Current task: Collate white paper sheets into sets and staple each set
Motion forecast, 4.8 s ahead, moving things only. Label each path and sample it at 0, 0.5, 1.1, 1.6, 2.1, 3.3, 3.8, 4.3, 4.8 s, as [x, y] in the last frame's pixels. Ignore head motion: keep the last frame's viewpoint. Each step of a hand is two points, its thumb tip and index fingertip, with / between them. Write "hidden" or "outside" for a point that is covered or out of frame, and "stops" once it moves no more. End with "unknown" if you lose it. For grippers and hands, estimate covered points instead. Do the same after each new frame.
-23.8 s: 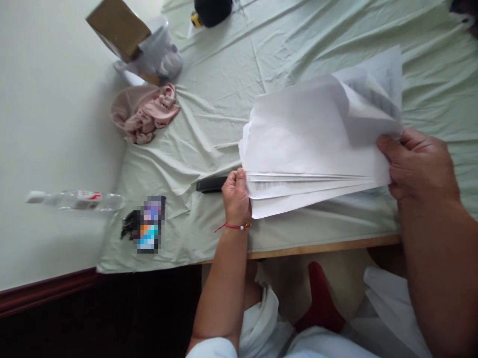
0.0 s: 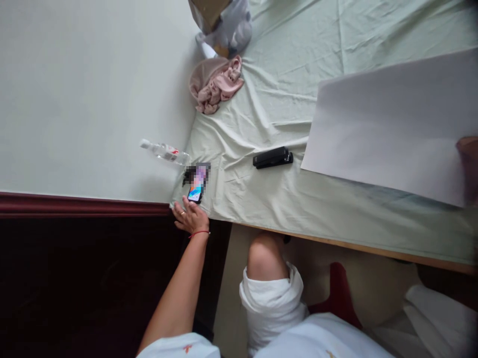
stack of white paper sheets: hidden hidden [397, 137] [412, 125] [441, 115] [436, 119] [414, 135] [404, 138] [408, 141]
left hand: [192, 204]/[184, 198] [243, 171]/[258, 167] [305, 161]/[296, 165] [308, 157]/[295, 168] [315, 147]/[303, 160] [307, 141]/[307, 151] [314, 155]/[304, 153] [309, 158]/[306, 149] [308, 167]/[303, 145]

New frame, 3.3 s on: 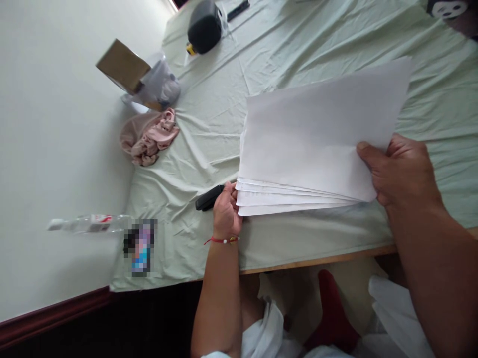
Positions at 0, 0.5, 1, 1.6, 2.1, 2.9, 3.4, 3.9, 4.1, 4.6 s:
stack of white paper sheets: [314, 142] [309, 155] [309, 156] [308, 159] [302, 131] [306, 182] [293, 167] [296, 174] [294, 163] [290, 176]
left hand: [233, 178]/[243, 184] [246, 187]/[242, 186] [244, 191]/[242, 182] [247, 199]/[239, 179] [231, 196]/[221, 184] unknown

